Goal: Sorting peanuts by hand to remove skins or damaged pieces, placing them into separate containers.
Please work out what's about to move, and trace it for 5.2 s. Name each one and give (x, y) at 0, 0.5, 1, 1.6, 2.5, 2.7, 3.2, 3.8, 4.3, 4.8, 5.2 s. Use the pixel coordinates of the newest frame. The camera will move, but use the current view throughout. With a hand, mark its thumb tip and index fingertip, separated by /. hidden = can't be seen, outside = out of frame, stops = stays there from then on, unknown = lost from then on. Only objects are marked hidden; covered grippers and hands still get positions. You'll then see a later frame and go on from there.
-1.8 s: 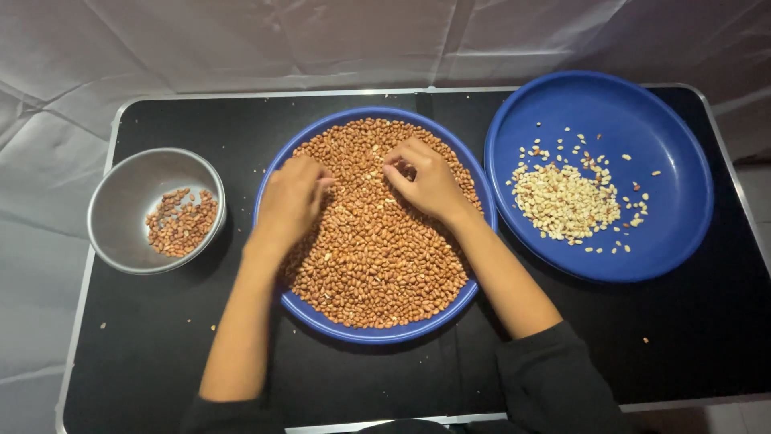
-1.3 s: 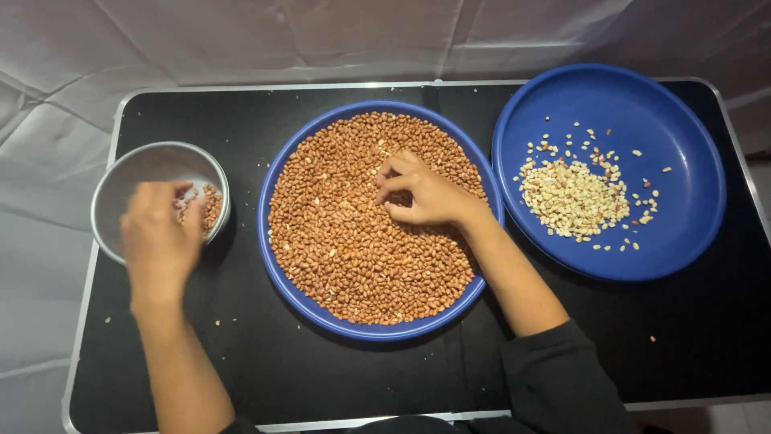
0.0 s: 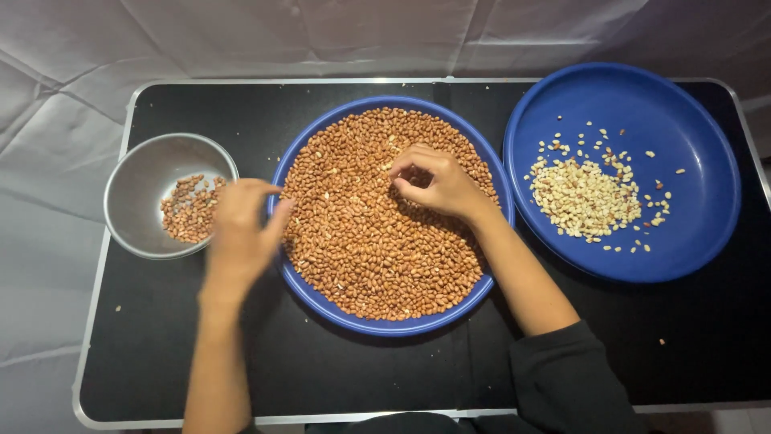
left hand: (288, 203)/(280, 194) (378, 197)/(375, 196) (219, 211)/(210, 226) (328, 242)/(326, 242) (312, 254)/(312, 241) (323, 232)/(317, 221) (242, 206)/(238, 205) (329, 198)/(326, 195) (212, 218)/(204, 209) (284, 232)/(279, 228) (275, 246)/(280, 234)
right hand: (392, 181)/(389, 177) (383, 195)/(377, 191) (377, 201)/(371, 195) (377, 199)/(373, 195) stops

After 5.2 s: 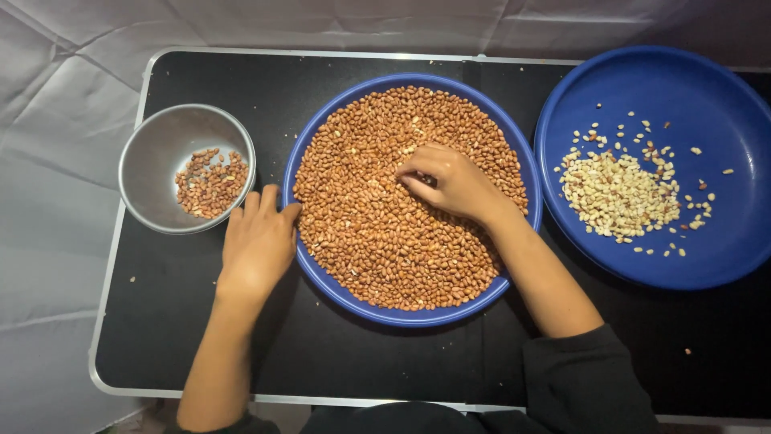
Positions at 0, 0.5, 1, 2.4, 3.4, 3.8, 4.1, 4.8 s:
left hand: (290, 226)/(295, 215) (276, 248)/(293, 228) (265, 220)/(273, 211) (281, 203)/(277, 204) (351, 265)/(343, 264) (344, 240)/(341, 239) (306, 214)/(309, 214) (316, 252)/(304, 247)

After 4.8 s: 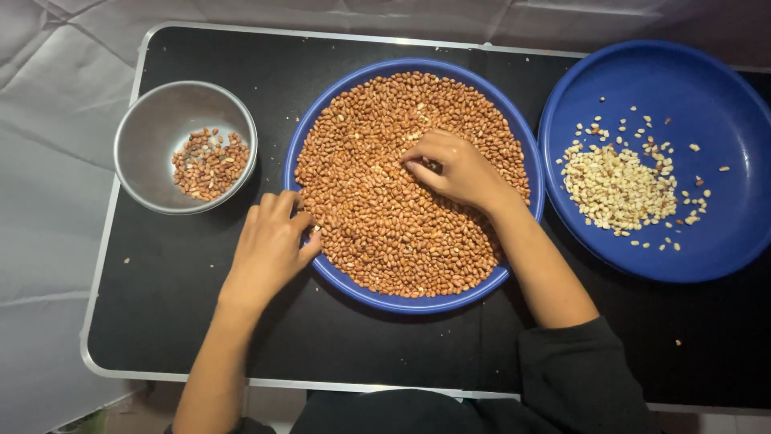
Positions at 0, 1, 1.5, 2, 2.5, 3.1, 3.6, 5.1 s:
pale peanut: hidden hidden hidden (240, 172) (161, 170) hidden hidden hidden
left hand: (319, 237)/(307, 231) (332, 238)/(332, 227) (330, 217)/(326, 217) (254, 171)/(248, 180) (137, 161)/(158, 176) (223, 165)/(201, 150) (370, 178)/(373, 164) (426, 180)/(413, 143)
right hand: (405, 167)/(402, 162) (406, 166)/(403, 162) (406, 166)/(403, 161) (412, 159)/(408, 152) (413, 158)/(408, 154) (415, 154)/(411, 150) (414, 157)/(411, 152) (586, 88)/(583, 89)

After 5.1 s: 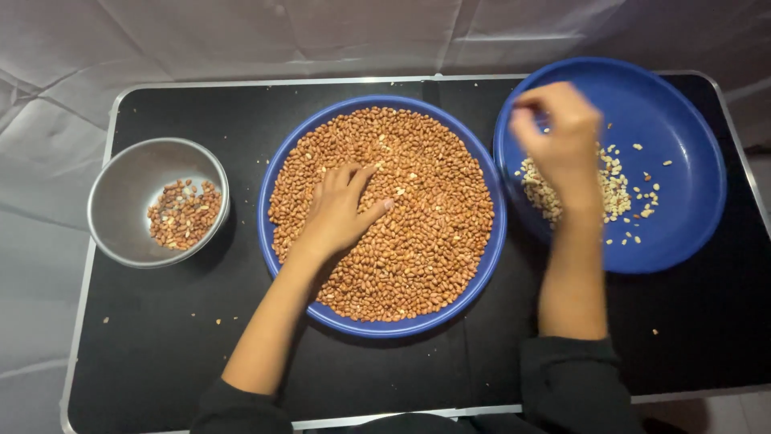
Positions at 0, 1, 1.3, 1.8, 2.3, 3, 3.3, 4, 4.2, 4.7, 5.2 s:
left hand: (389, 205)/(374, 172) (357, 184)/(355, 163) (388, 208)/(390, 195) (382, 207)/(370, 213) (377, 196)/(377, 194) (373, 201)/(377, 191) (373, 201)/(376, 191) (411, 249)/(409, 233) (396, 226)/(387, 216) (380, 203)/(378, 190) (383, 204)/(381, 190)
right hand: (519, 106)/(516, 108) (429, 162)/(426, 162) (587, 153)/(590, 146) (414, 176)/(408, 169) (582, 161)/(598, 144) (402, 191)/(404, 186) (394, 200)/(396, 192) (495, 189)/(492, 179) (464, 213)/(458, 208) (447, 225)/(447, 219) (439, 212)/(440, 211)

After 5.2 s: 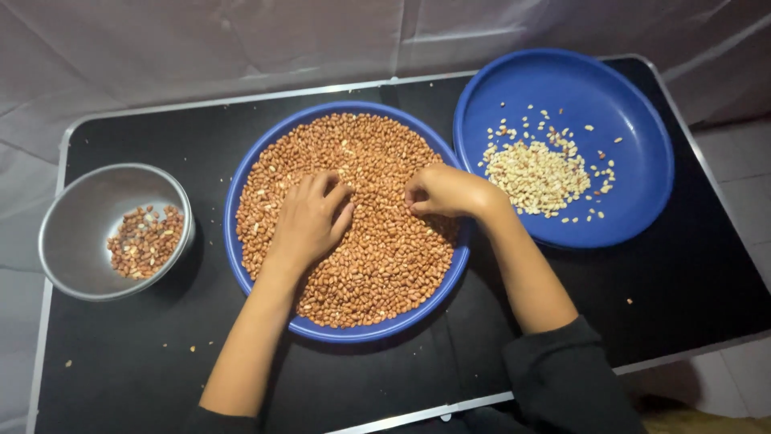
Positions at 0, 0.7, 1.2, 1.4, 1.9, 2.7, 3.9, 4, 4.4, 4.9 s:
red-skinned peanut: hidden hidden (409, 187) (404, 191) (383, 207) hidden hidden hidden hidden hidden
left hand: (352, 208)/(350, 194) (351, 211)/(351, 198) (374, 202)/(369, 199) (401, 196)/(403, 201) (381, 211)/(386, 208) (168, 222)/(153, 212) (128, 231)/(124, 239) (134, 240)/(122, 234) (352, 245)/(356, 237) (268, 231)/(266, 226)
right hand: (410, 210)/(411, 209) (407, 223)/(406, 217) (409, 196)/(399, 187) (410, 201)/(402, 190) (400, 219)/(400, 215) (422, 224)/(420, 224) (389, 222)/(385, 221) (389, 220)/(385, 220) (369, 244)/(362, 239) (392, 234)/(392, 229)

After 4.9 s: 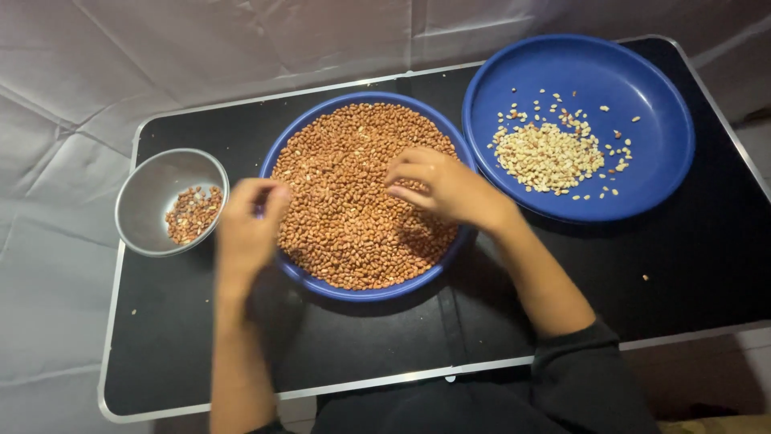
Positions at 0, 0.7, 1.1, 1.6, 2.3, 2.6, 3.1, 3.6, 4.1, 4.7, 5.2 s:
handful of red-skinned peanuts: hidden hidden (385, 208) (363, 174) (361, 196) (360, 204) (365, 188) (369, 172) (352, 180) hidden hidden
left hand: (285, 189)/(284, 187) (362, 279)/(347, 232) (397, 243)/(376, 205) (359, 173)/(335, 157) (320, 200)/(293, 185) (334, 178)/(327, 180) (329, 160)/(352, 165) (339, 161)/(366, 159) (335, 155)/(365, 151) (336, 161)/(364, 163) (337, 164)/(366, 166)
right hand: (388, 191)/(389, 187) (439, 241)/(424, 202) (397, 225)/(395, 195) (377, 180)/(368, 153) (414, 179)/(412, 161) (388, 151)/(391, 153) (375, 145)/(364, 161) (388, 134)/(367, 127) (379, 159)/(367, 145) (344, 194)/(339, 186) (342, 194)/(342, 191)

